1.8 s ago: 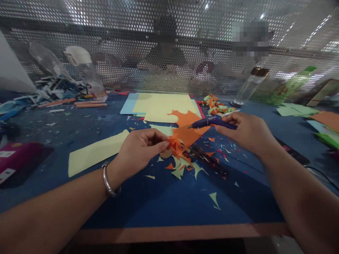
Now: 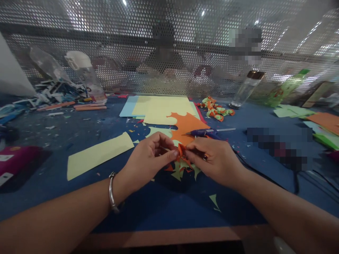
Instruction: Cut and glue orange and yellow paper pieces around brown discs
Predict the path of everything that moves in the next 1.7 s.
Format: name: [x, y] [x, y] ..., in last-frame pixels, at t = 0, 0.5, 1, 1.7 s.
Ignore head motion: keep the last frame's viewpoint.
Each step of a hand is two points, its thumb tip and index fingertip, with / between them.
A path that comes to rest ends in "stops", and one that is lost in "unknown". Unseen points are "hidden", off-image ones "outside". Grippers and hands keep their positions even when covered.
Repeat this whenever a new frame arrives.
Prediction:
left hand: [180, 151]/[174, 148] [183, 150]/[176, 155] [185, 151]/[178, 155] [169, 145]/[167, 143]

